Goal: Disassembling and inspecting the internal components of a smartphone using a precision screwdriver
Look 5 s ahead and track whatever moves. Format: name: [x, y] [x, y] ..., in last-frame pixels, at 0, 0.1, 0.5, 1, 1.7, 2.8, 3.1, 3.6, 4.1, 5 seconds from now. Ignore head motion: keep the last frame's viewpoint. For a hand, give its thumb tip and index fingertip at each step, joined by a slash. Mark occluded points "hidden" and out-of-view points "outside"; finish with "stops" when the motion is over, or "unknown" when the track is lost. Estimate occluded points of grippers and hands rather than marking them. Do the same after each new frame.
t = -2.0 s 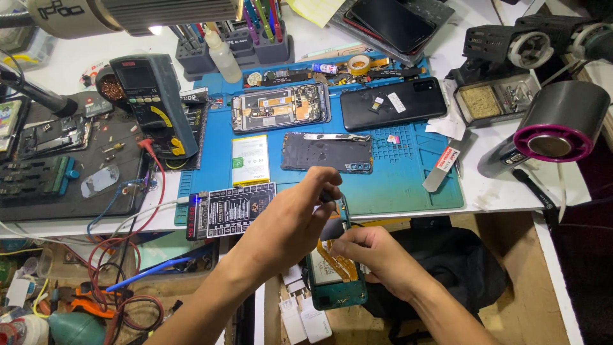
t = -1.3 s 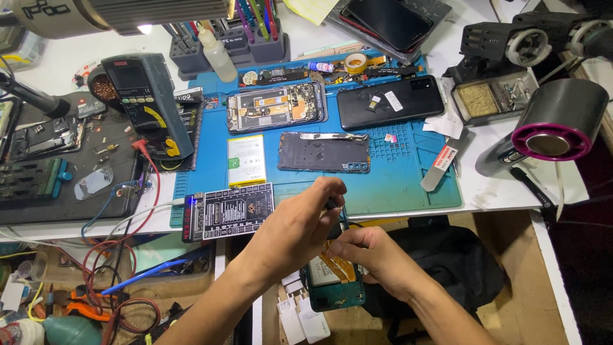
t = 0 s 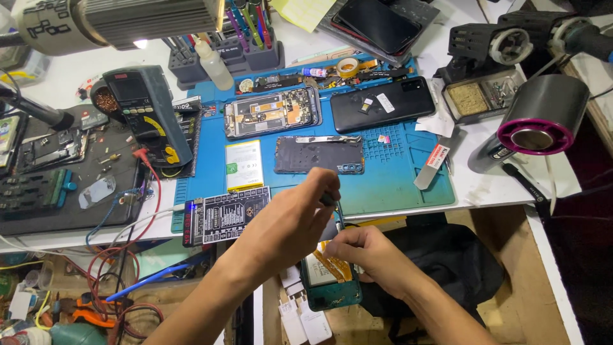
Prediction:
precision screwdriver: [327, 199] [321, 198] [338, 222] hidden hidden hidden [289, 167] [284, 270] stops
left hand: [327, 209]/[333, 194] [320, 209]/[327, 187] [333, 215]/[326, 218] [342, 228]/[331, 220] [331, 219]/[332, 217] [304, 151]/[294, 149] [295, 176]/[283, 182] [315, 272]/[288, 278] [313, 273]/[288, 283] [311, 274]/[286, 283]
right hand: [325, 247]/[330, 258] [326, 246]/[330, 257] [322, 248]/[331, 258] [325, 249]/[336, 260] [323, 252]/[331, 260] [326, 249]/[330, 259] [326, 248]/[329, 258] [331, 248]/[338, 259] [352, 189]/[354, 201] [383, 185]/[373, 173]

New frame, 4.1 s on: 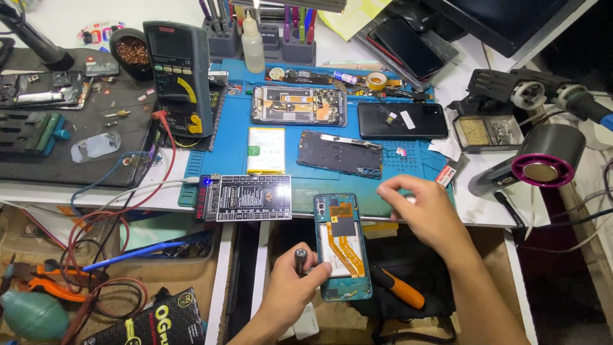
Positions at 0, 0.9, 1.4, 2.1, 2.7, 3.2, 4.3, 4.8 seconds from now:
teal opened smartphone: [341, 246] [340, 245] [361, 256] [374, 266] [369, 263] [368, 263] [364, 266] [359, 260]
precision screwdriver: [301, 261] [300, 259] [309, 282] [305, 296] [298, 294] [297, 296] [287, 298] [283, 294]
left hand: [328, 264]/[303, 271] [328, 264]/[304, 270] [340, 280]/[315, 291] [343, 296]/[312, 302] [340, 297]/[306, 302] [338, 296]/[304, 305] [333, 296]/[301, 307] unknown
right hand: [382, 189]/[380, 200] [405, 191]/[398, 178] [400, 195]/[396, 183] [412, 198]/[404, 188] [412, 198]/[405, 193] [401, 199]/[401, 182] [412, 211]/[382, 204] [406, 214]/[381, 207]

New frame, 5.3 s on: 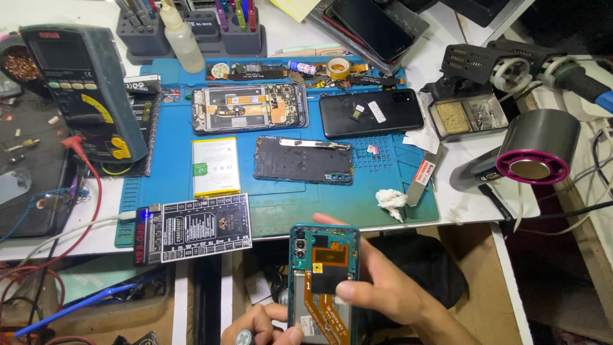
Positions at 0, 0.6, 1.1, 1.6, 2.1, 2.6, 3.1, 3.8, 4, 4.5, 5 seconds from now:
precision screwdriver: [244, 338] [187, 313] [110, 239] [128, 254] [233, 218] [298, 223] hidden hidden hidden [318, 219] [320, 217]
left hand: [300, 325]/outside [182, 303]/[188, 291] [75, 234]/[33, 208] [70, 258]/[45, 244] [231, 212]/[215, 195] [312, 223]/[310, 218] [324, 224]/[327, 211] [319, 227]/[326, 212] [345, 227]/[322, 208] [343, 234]/[319, 206] [345, 230]/[321, 201]
right hand: [340, 287]/[316, 218] [324, 291]/[311, 258] [323, 293]/[308, 268] [331, 296]/[315, 275] [314, 280]/[299, 269] [315, 277]/[306, 262] [316, 278]/[310, 269] [316, 274]/[307, 262] [314, 277]/[307, 265] [316, 273]/[310, 241] [326, 274]/[336, 251]

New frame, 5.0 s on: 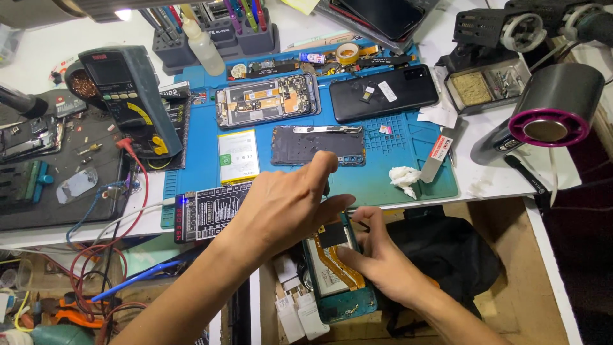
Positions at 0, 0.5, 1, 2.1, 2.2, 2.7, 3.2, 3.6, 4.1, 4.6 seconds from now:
teal opened smartphone: [337, 262] [337, 261] [338, 258] [334, 250] [335, 250] [337, 249] [334, 246] [333, 247] stops
precision screwdriver: [325, 189] [322, 186] [315, 178] [292, 186] [294, 188] [303, 195] [311, 202] [317, 206] [325, 227] [316, 252]
left hand: [348, 200]/[325, 175] [345, 201]/[324, 172] [320, 186]/[321, 177] [291, 203]/[279, 192] [302, 201]/[298, 189] [321, 194]/[329, 199] [315, 198]/[319, 202] [321, 222]/[312, 229] [310, 233]/[335, 232] [310, 268]/[326, 263]
right hand: [338, 246]/[350, 226] [339, 249]/[319, 226] [338, 248]/[319, 227] [335, 247]/[339, 258] [334, 247]/[337, 259] [333, 249]/[337, 259] [335, 247]/[334, 254] [334, 250]/[341, 259] [336, 252]/[345, 262] [337, 254]/[340, 264]

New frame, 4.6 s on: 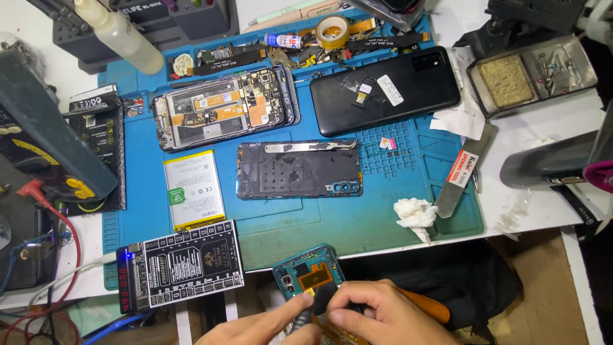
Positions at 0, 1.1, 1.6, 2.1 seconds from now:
teal opened smartphone: [326, 307] [362, 319] [341, 332] [328, 327]
precision screwdriver: [301, 320] [304, 212] stops
metal tweezers: [308, 147] [308, 147] [308, 147] [292, 147]
left hand: [294, 342]/[315, 335] outside/[333, 300] [321, 340]/[321, 309] [311, 336]/[307, 306]
right hand: [329, 313]/[333, 325] [372, 303]/[377, 311] [378, 303]/[374, 317] [297, 184]/[279, 150]

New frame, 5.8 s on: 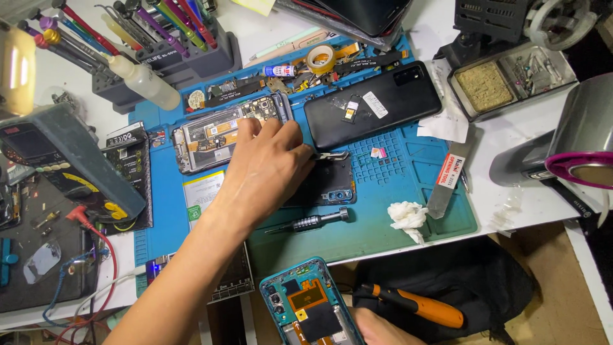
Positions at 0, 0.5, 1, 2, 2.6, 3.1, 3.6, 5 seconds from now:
teal opened smartphone: hidden hidden [319, 323] [322, 338] outside outside outside [342, 305]
metal tweezers: [321, 156] [299, 140] [310, 162] [281, 177] stops
left hand: [317, 159]/[299, 160] [287, 147]/[286, 137] [299, 168]/[291, 163] [341, 188]/[334, 195] [363, 162]/[383, 156] [415, 201]/[407, 177] [410, 213]/[400, 220] outside

